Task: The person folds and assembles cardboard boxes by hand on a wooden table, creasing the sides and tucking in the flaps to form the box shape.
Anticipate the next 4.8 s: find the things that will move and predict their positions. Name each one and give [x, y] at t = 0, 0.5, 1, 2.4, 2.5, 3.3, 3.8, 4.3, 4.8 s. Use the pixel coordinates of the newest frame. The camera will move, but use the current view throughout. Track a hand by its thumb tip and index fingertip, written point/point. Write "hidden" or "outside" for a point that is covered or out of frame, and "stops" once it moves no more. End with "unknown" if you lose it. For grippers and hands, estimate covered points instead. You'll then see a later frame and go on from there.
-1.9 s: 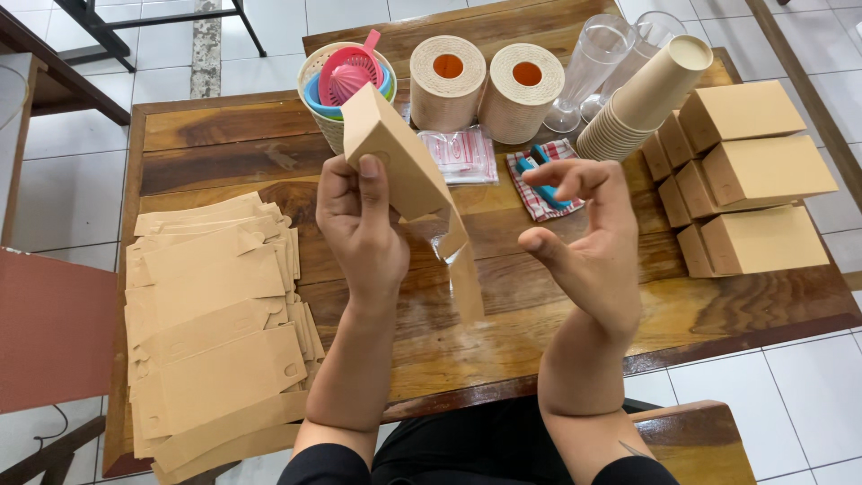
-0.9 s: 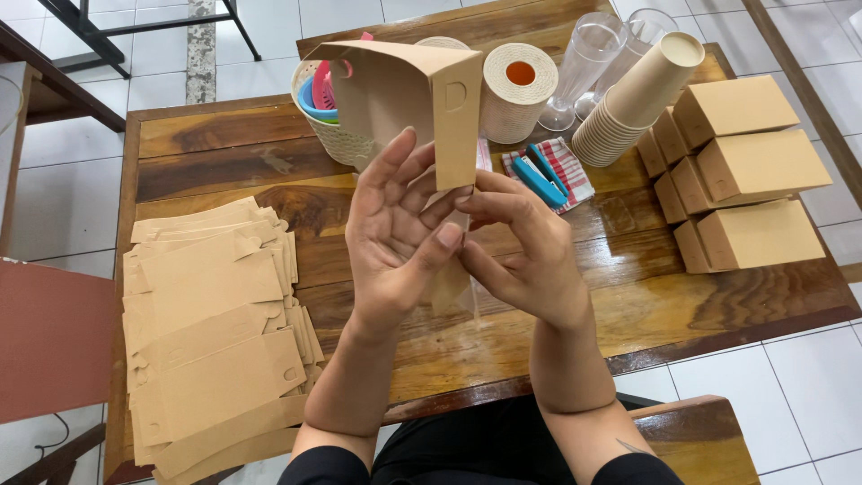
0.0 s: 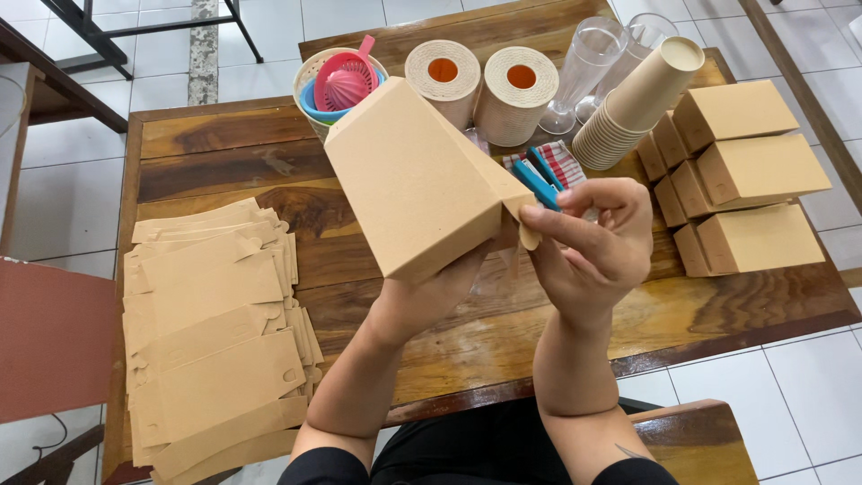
brown cardboard box: [415, 182] [413, 194] [419, 179] [440, 187] [444, 179] [447, 151] [434, 165] [436, 164] [450, 175]
left hand: [491, 236]/[481, 224] [495, 246]/[492, 236] [499, 234]/[502, 223] [482, 195]/[482, 202] [486, 201]/[485, 198] [480, 199]/[473, 205] [444, 204]/[445, 219] [447, 195]/[449, 204] [459, 205]/[460, 206]
right hand: [528, 204]/[531, 212] [592, 245]/[559, 204] [506, 211]/[538, 189] [524, 197]/[529, 160] [535, 187]/[530, 165] [506, 207]/[532, 198] [500, 206]/[489, 217] [490, 211]/[477, 215] [529, 213]/[510, 133]

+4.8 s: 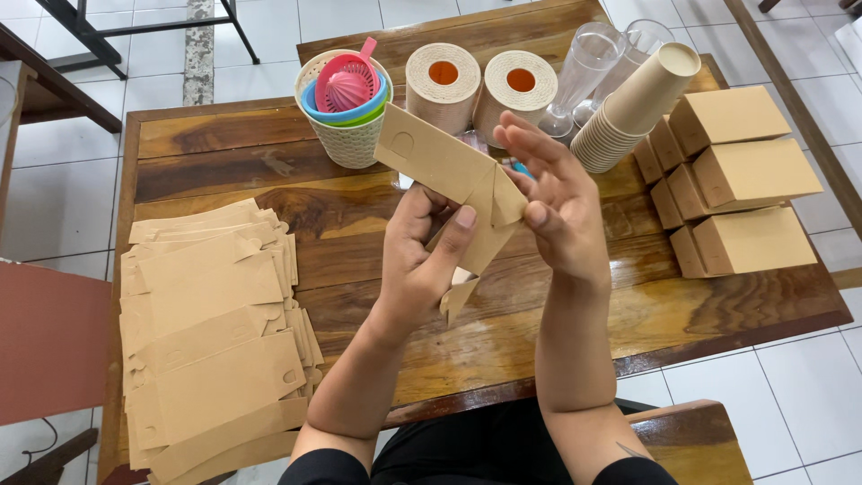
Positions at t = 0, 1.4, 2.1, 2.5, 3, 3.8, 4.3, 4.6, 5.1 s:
brown cardboard box: [455, 175] [464, 204] [424, 163] [413, 167] [430, 176] [441, 182] [430, 180] [423, 194] [427, 193]
left hand: [464, 206]/[464, 206] [498, 222]/[503, 187] [449, 182]/[446, 171] [420, 171]/[416, 149] [460, 200]/[447, 165] [481, 208]/[483, 183] [483, 215]/[488, 187] [478, 222]/[479, 188] [481, 222]/[478, 183]
right hand: [533, 214]/[513, 134] [514, 208]/[509, 164] [513, 240]/[505, 218] [452, 246]/[462, 213] [493, 211]/[522, 209] [522, 200]/[548, 213] [515, 211]/[548, 215] [527, 214]/[534, 204] [535, 204]/[547, 205]

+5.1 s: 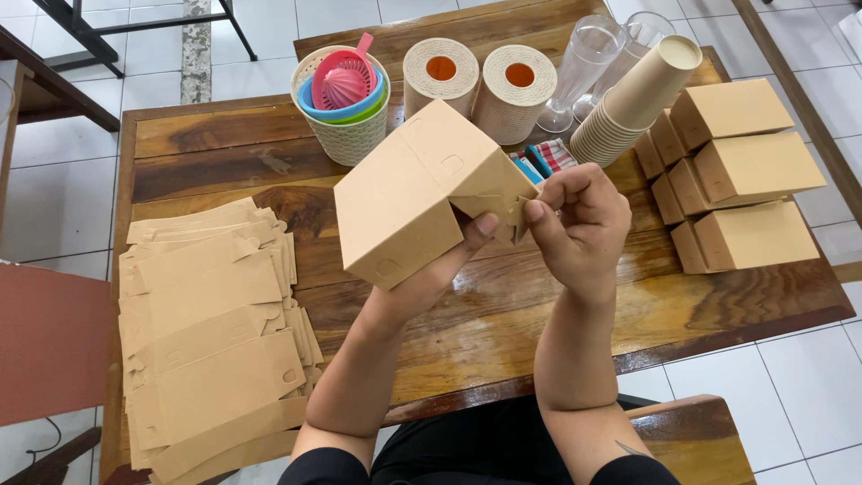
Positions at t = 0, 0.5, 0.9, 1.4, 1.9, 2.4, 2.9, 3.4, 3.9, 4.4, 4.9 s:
brown cardboard box: [424, 189] [427, 189] [421, 186] [422, 194] [422, 192] [425, 173] [425, 173] [410, 181] [404, 180] stops
left hand: [479, 218]/[476, 178] [480, 222]/[475, 179] [497, 220]/[493, 180] [478, 209]/[480, 170] [507, 238]/[495, 188] [513, 231]/[496, 196] [478, 232]/[476, 206] [487, 242]/[460, 196] [465, 224]/[469, 216] [388, 184]/[379, 148] [331, 182]/[364, 132]
right hand: [535, 199]/[547, 200] [526, 204]/[544, 205] [521, 204]/[538, 200] [524, 190]/[539, 175] [517, 211]/[510, 236] [527, 227]/[517, 240] [520, 234]/[499, 249] [510, 234]/[500, 259] [490, 239]/[484, 264] [520, 192]/[502, 231] [474, 231]/[488, 165]

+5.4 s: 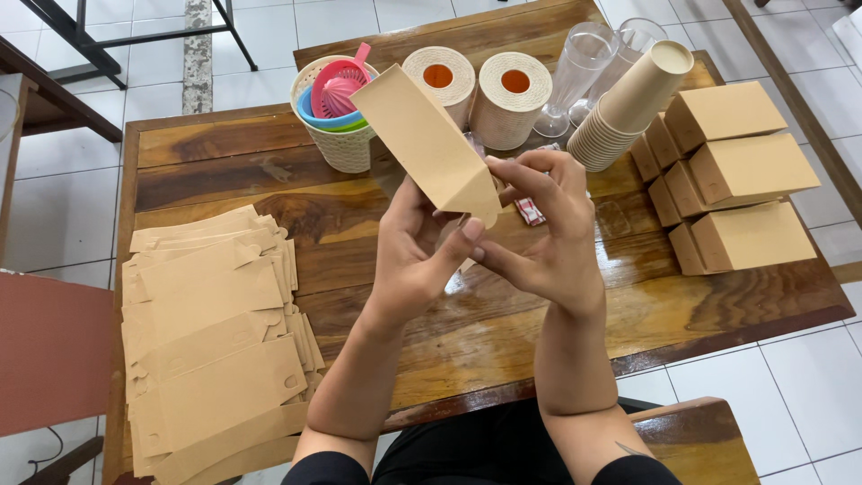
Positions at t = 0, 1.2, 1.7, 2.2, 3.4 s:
brown cardboard box: [431, 148] [430, 153] [408, 170] [407, 188] [475, 225]
left hand: [482, 223]/[467, 175] [478, 224]/[490, 217] [495, 238]/[498, 236] [470, 236]/[483, 242] [471, 210]/[484, 199]
right hand: [463, 245]/[495, 162] [493, 217]/[516, 204] [508, 234]/[528, 201] [497, 237]/[506, 196] [511, 194]/[520, 187]

